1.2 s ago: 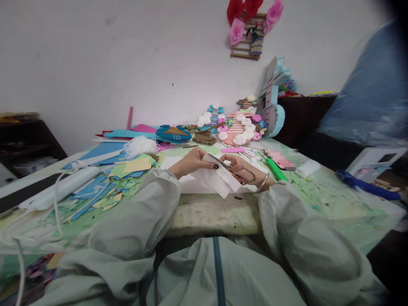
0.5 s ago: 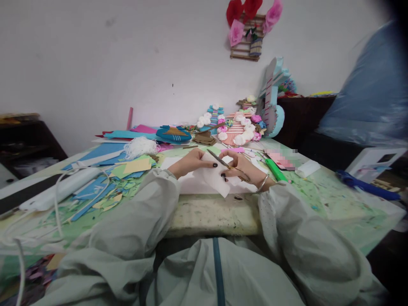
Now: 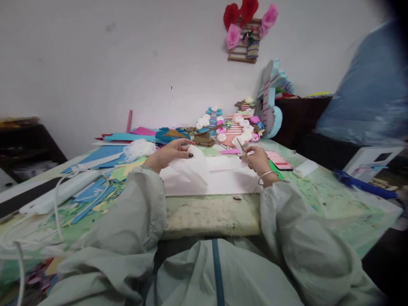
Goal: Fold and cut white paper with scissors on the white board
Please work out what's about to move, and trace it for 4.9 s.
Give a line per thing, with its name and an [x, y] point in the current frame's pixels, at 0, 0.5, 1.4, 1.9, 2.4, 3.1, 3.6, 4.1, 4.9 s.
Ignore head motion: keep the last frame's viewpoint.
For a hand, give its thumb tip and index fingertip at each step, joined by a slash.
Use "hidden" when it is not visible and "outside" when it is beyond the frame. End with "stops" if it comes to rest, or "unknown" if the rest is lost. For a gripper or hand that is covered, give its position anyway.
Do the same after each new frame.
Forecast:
gold-handled scissors: [241, 159] [251, 153] [238, 155] [235, 156] [234, 158] [231, 162] [234, 159] [234, 157] [232, 164]
white paper sheet: [192, 168] [188, 171] [175, 166] [175, 166] [175, 166] hidden hidden hidden hidden
white paper piece: [218, 163] [218, 163] [223, 162] [223, 153] [225, 158] [219, 171] [212, 166] [212, 164] [208, 174]
left hand: [193, 157]/[197, 147] [180, 157]/[188, 155] [216, 163]/[214, 164] [227, 165]/[223, 152] [228, 174]/[225, 152] [219, 162]/[215, 163] [211, 147]/[207, 151] [215, 158]/[213, 156] [208, 162]/[206, 158]

